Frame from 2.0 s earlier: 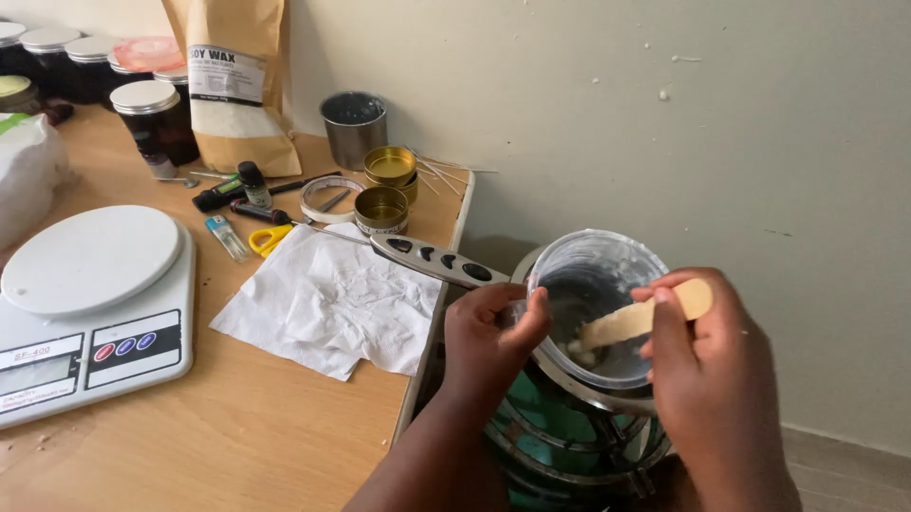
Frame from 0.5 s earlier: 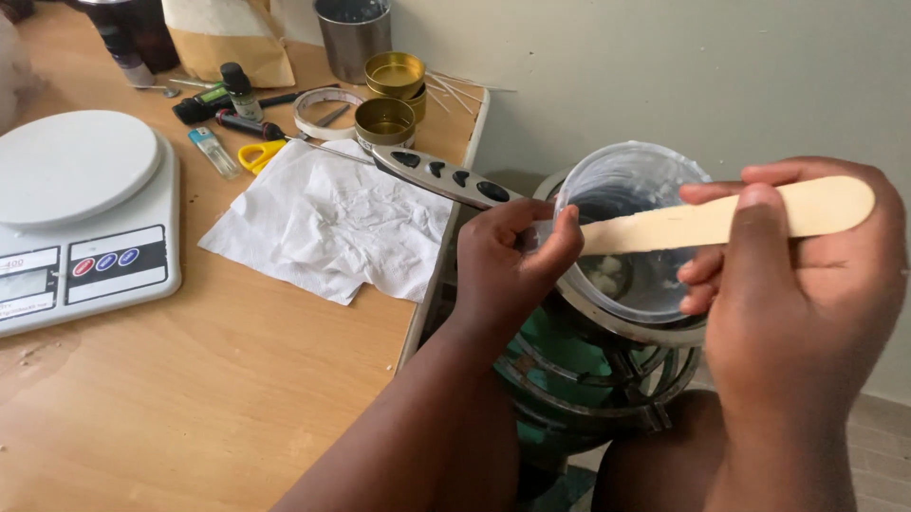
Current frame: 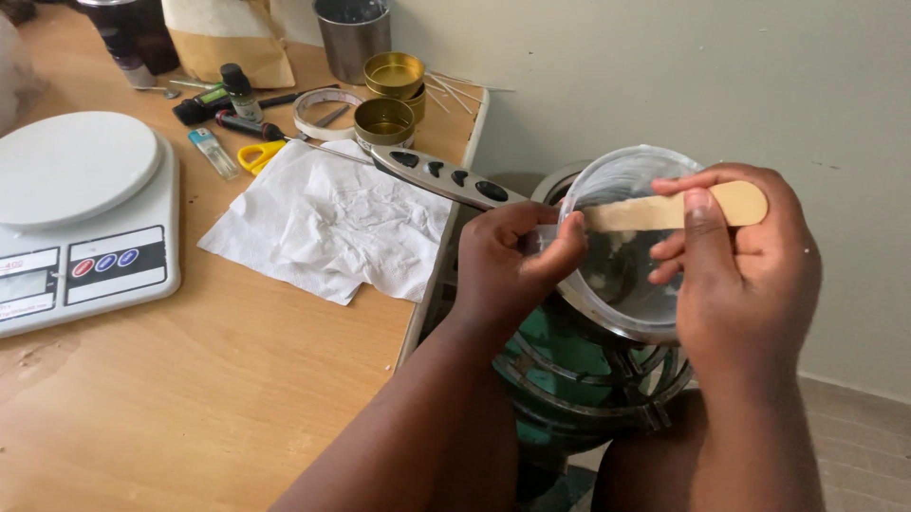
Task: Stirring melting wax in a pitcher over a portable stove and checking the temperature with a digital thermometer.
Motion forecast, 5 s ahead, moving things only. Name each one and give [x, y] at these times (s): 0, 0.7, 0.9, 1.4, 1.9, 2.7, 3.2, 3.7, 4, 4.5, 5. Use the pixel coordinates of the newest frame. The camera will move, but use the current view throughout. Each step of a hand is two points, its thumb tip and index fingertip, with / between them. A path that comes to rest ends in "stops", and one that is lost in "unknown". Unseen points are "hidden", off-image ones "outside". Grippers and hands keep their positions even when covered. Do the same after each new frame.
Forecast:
wooden stirring stick: [672, 210] [759, 228] [698, 214] [691, 220] [688, 216] [732, 219] [739, 185] [773, 174] [780, 145] [624, 140] [657, 220]
left hand: [579, 224]/[569, 248] [576, 227]/[573, 244] [577, 226]/[577, 240] [576, 225]/[571, 237] [577, 220]/[574, 234] [573, 216]/[569, 237] [555, 203]/[521, 257] [559, 206]/[533, 256] [561, 208]/[543, 255] [546, 201]/[524, 258] [555, 210]/[520, 260]
right hand: [703, 189]/[687, 188] [806, 203]/[797, 198] [740, 195]/[728, 195] [720, 198]/[703, 197] [716, 192]/[692, 197] [784, 190]/[776, 199] [797, 167]/[766, 165] [813, 126]/[790, 139] [835, 91]/[811, 104] [626, 113]/[611, 147] [677, 203]/[666, 212]

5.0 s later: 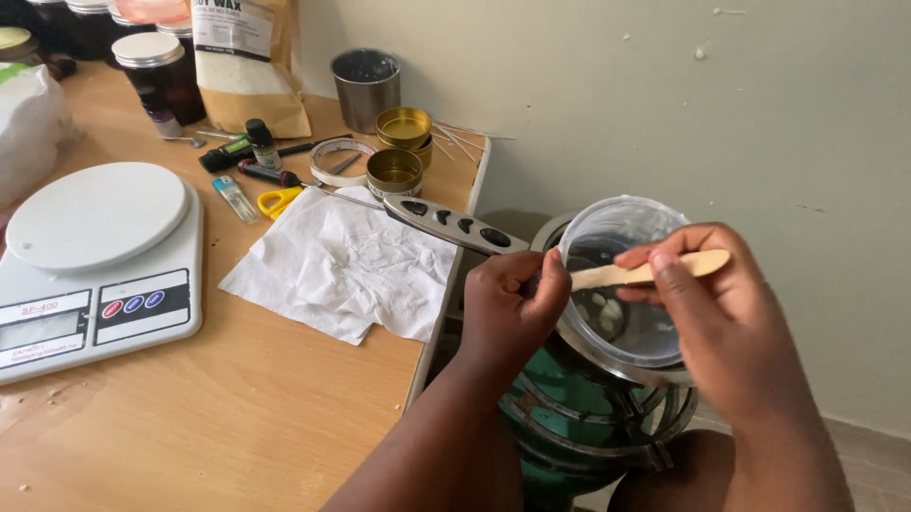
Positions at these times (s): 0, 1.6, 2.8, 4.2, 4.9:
wooden stirring stick: [648, 270] [780, 221] hidden [798, 249] [780, 222]
left hand: [555, 259]/[524, 304] [556, 260]/[528, 307] [566, 262]/[551, 301] [570, 265]/[562, 301] [571, 266]/[549, 308]
right hand: [664, 257]/[655, 263] [908, 168]/[848, 178] unknown

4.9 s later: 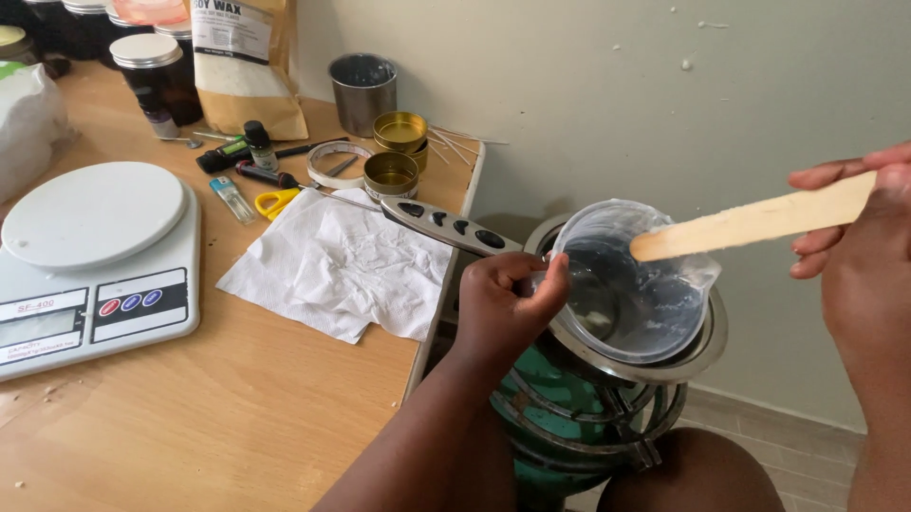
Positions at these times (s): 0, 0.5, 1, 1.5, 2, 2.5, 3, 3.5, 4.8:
wooden stirring stick: [762, 220] [742, 229] [643, 287] [680, 268] [747, 197] [741, 214] [733, 235] [678, 306] [681, 289]
right hand: [889, 164]/[857, 167] [831, 176]/[812, 178] [674, 279]/[661, 279] [729, 261]/[699, 271] [860, 157]/[821, 168] unknown

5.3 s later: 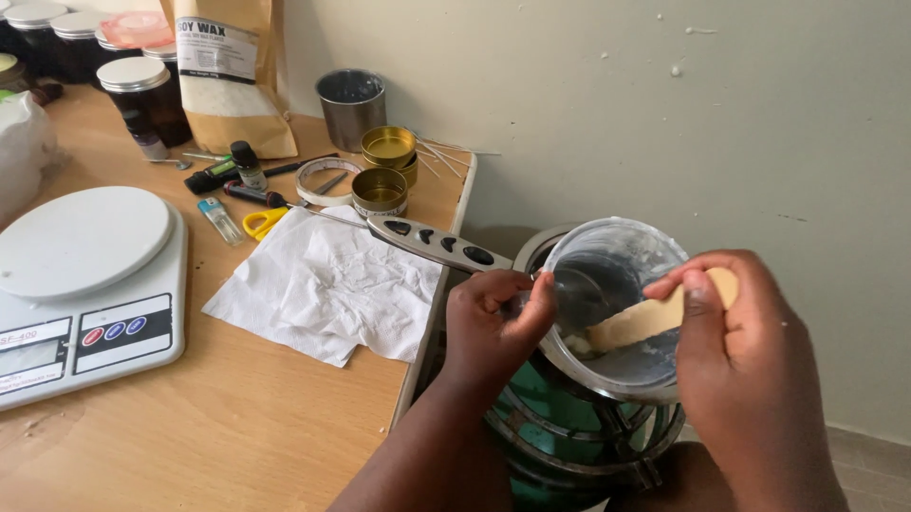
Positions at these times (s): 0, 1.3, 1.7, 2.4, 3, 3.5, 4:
wooden stirring stick: [658, 314] [675, 304] [650, 316] [647, 306] [649, 310] [640, 315] [661, 309]
right hand: [710, 273]/[681, 283] [722, 274]/[695, 286] [690, 280]/[663, 292] [686, 275]/[661, 282] [678, 278]/[653, 290] [665, 288]/[637, 299] [705, 273]/[681, 287]

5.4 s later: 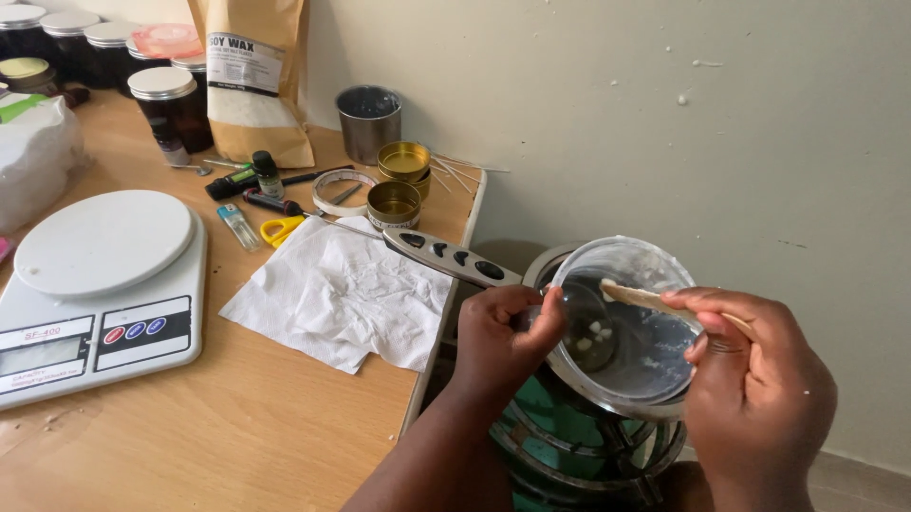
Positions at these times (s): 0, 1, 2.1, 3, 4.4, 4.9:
wooden stirring stick: [672, 306] [707, 310] [658, 312] [663, 261] [626, 238] [640, 334]
left hand: [559, 294]/[546, 334] [557, 295]/[540, 336] [556, 294]/[537, 333] [554, 295]/[531, 338] [550, 293]/[515, 338] [549, 292]/[521, 338]
right hand: [727, 306]/[701, 310] [757, 299]/[739, 309] [699, 309]/[666, 306] [703, 242]/[686, 246] [655, 198]/[636, 218] [668, 314]/[645, 308]

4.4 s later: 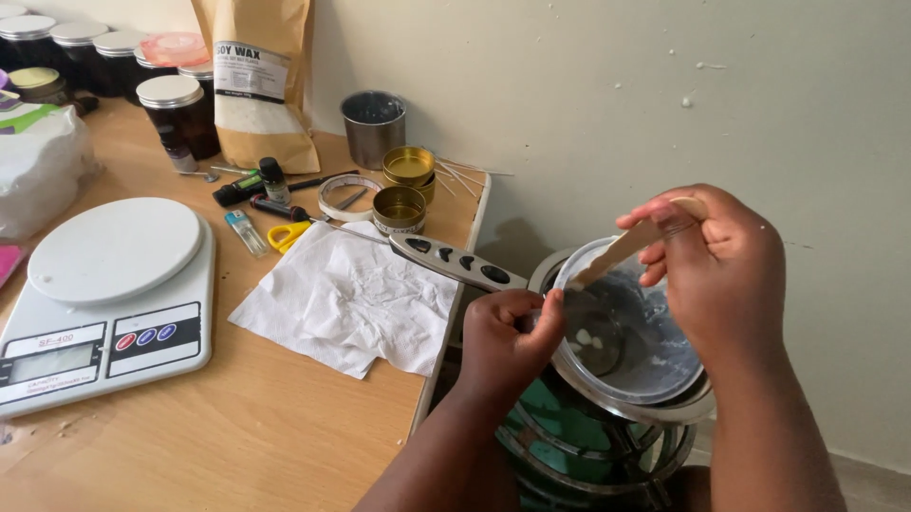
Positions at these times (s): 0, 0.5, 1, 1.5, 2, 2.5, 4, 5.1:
wooden stirring stick: [632, 242] [647, 337] [661, 303] [679, 315] [692, 323] [659, 338] [658, 334] [640, 345]
right hand: [660, 202]/[642, 222] [674, 317]/[651, 311] [716, 290]/[684, 289] [719, 315]/[687, 308] [731, 302]/[708, 302] [695, 308]/[665, 317] [696, 311]/[666, 316] [674, 323]/[643, 331]

